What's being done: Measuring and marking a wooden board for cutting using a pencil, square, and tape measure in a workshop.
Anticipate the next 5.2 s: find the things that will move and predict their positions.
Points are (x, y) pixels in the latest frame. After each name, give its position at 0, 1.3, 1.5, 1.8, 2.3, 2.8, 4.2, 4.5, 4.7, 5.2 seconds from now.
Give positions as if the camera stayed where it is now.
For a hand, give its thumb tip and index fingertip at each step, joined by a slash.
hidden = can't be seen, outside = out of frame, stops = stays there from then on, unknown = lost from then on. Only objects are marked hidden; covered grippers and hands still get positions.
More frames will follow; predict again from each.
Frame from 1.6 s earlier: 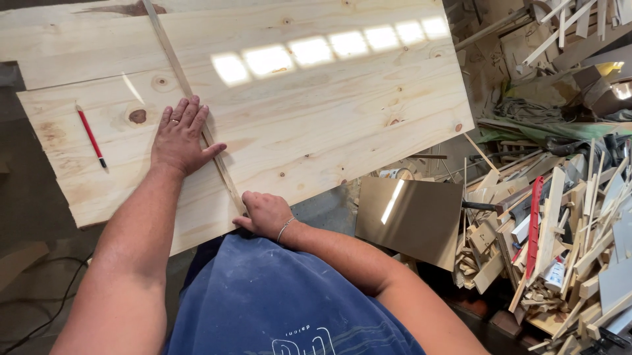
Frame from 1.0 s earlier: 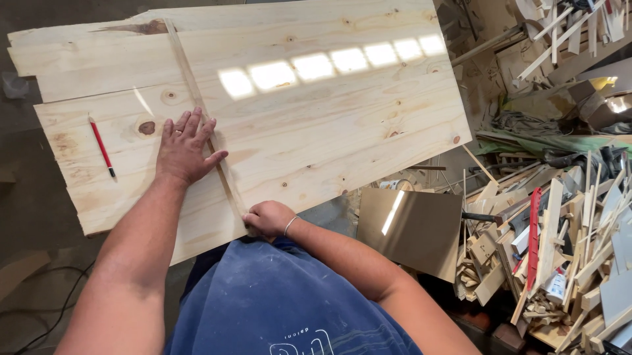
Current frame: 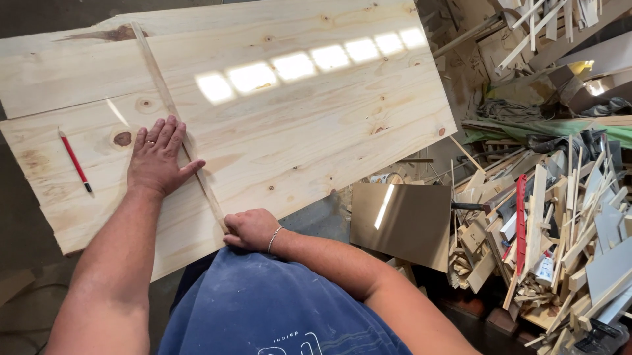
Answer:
thin wooden strip: (178, 123) (182, 128) (183, 128) (180, 128) (179, 129) (181, 139) hidden (283, 140) (276, 186) outside
left hand: (201, 164)/(183, 126) (204, 163)/(182, 125) (204, 163)/(182, 125) (203, 164)/(181, 126) (202, 167)/(181, 128) (201, 168)/(175, 135) (198, 302)/(184, 304) (222, 282)/(205, 281) (229, 252)/(195, 233) outside
right hand: (227, 240)/(235, 229) (245, 247)/(232, 238) (244, 248)/(232, 238) (245, 248)/(230, 238) (243, 253)/(233, 239) (231, 251)/(226, 234) unknown

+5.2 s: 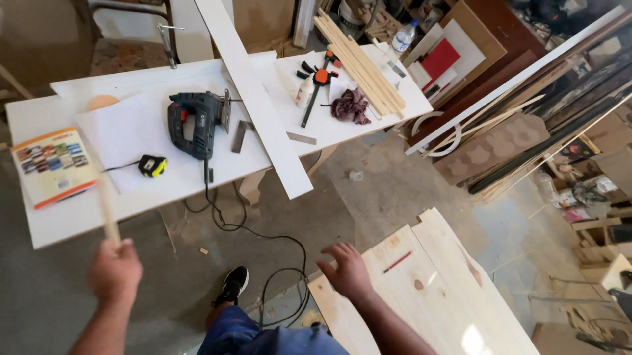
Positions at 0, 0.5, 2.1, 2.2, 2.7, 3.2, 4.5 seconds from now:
thin wooden strip: (106, 205) (95, 149) stops
red pencil: (397, 261) (397, 261) (407, 262) (407, 269) outside outside outside
metal try square: (245, 128) (245, 128) (287, 233) (316, 247) (396, 334) outside (452, 298)
long white board: (249, 89) (247, 83) (298, 164) stops
left hand: (130, 242)/(125, 246) (232, 172)/(224, 152) (276, 219)/(269, 211) (304, 228)/(294, 218) (390, 304)/(382, 288) (418, 334)/(416, 317) (464, 275)/(470, 269)
right hand: (318, 260)/(323, 252) (301, 166)/(304, 175) (409, 270)/(412, 261) (408, 280)/(412, 272) outside outside outside

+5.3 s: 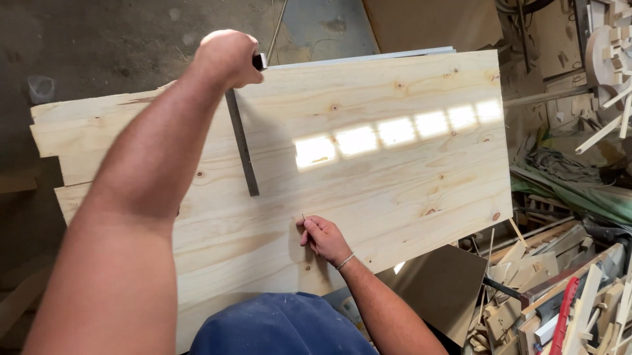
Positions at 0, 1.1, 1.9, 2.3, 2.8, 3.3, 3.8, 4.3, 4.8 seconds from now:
red pencil: (307, 227) hidden hidden hidden (268, 282) stops
metal try square: (239, 128) (222, 115) (224, 123) (224, 123) (224, 123) (224, 119) (228, 117) (229, 111) (215, 115)
long white board: outside outside outside outside outside (34, 268) (197, 192) (188, 201) (187, 208)
left hand: (253, 77)/(244, 69) (245, 155)/(230, 130) outside outside outside outside (235, 347)/(233, 344) (230, 348)/(184, 352) (234, 297)/(196, 299)
right hand: (307, 222)/(297, 226) (311, 174)/(322, 166) (309, 116)/(327, 110) (311, 126)/(330, 104) (244, 123)/(252, 86) (224, 92)/(229, 57) (231, 73)/(228, 61) (232, 66)/(225, 56) (219, 69)/(214, 59)

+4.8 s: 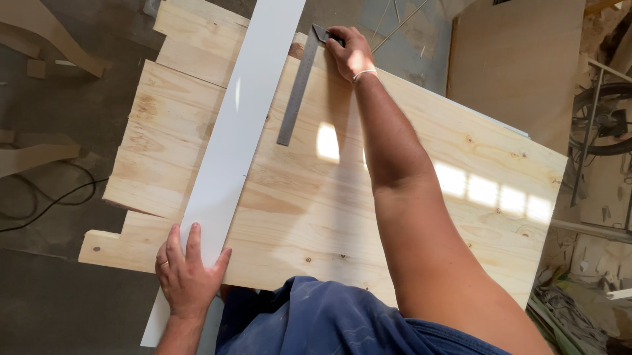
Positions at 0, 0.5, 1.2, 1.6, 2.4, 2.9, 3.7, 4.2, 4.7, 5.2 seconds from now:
long white board: (230, 143) (233, 143) (243, 141) (245, 139) (247, 142) (246, 139) (247, 136) (248, 140) (253, 143) (262, 127)
left hand: (227, 247)/(195, 226) (228, 245)/(200, 223) (237, 244)/(212, 224) (238, 248)/(216, 225) (235, 248)/(216, 224) (247, 241)/(226, 197) (247, 240)/(227, 195) (249, 242)/(229, 196) (260, 181)/(242, 148) (267, 165)/(250, 127)
right hand: (329, 39)/(328, 30) (324, 37)/(321, 27) (324, 38)/(321, 26) (325, 39)/(324, 32) (338, 40)/(349, 49) unknown

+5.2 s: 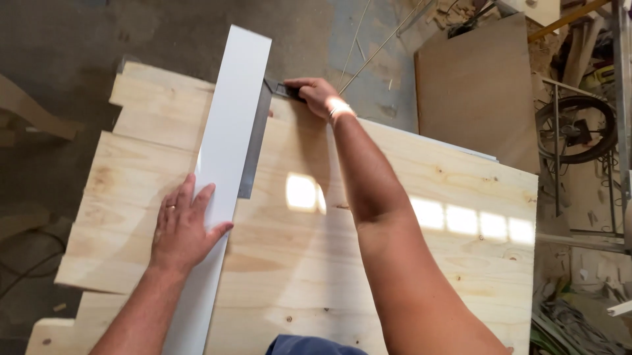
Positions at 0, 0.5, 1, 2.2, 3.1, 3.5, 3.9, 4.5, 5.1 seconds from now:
red pencil: (343, 207) (343, 207) (343, 207) (343, 207) (343, 207) (366, 206) (328, 174) (263, 108) (256, 142)
metal try square: (259, 130) (257, 134) (257, 135) (255, 132) (275, 158) stops
long white board: (217, 192) (220, 200) (217, 206) (215, 207) (209, 215) stops
left hand: (231, 225)/(211, 189) (233, 225)/(218, 184) (232, 226)/(220, 184) (230, 236)/(216, 182) (231, 234)/(216, 181) (227, 225)/(216, 180) (216, 238)/(218, 181) (212, 245)/(214, 181) (215, 243)/(217, 181)
right hand: (303, 96)/(285, 83) (301, 100)/(284, 86) (298, 100)/(283, 86) (285, 100)/(279, 89) (318, 125)/(316, 119) (364, 209)/(371, 207) (331, 178)/(331, 179) (263, 114)/(260, 110) (260, 153)/(256, 148)

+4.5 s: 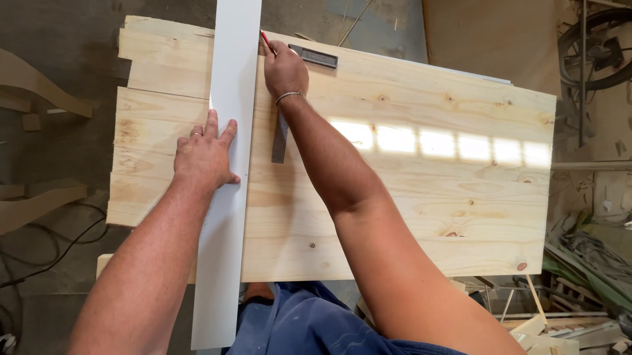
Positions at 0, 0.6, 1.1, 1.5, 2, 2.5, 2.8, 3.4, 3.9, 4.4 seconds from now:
red pencil: (269, 44) (266, 81) (258, 195) (260, 295) (329, 219) (329, 208) (329, 208) (329, 208) (329, 208) (341, 208)
long white board: (231, 153) (234, 152) (237, 150) (241, 155) (238, 151) (236, 143) (236, 139) (237, 138) (232, 151) (215, 161)
left hand: (239, 182)/(232, 122) (241, 180)/(234, 122) (241, 182)/(234, 120) (243, 182)/(236, 119) (242, 178)/(235, 122) (244, 180)/(238, 125) (243, 180)/(238, 124) (243, 181)/(239, 126) (251, 168)/(231, 124) (232, 201)/(201, 180)
right hand: (270, 50)/(266, 48) (272, 91)/(267, 87) (266, 207)/(262, 200) (269, 323)/(264, 325) (326, 211)/(330, 195) (278, 37)/(269, 36) (274, 33)/(265, 31) (275, 36)/(263, 33) (285, 117)/(284, 104) (350, 212)/(352, 213)

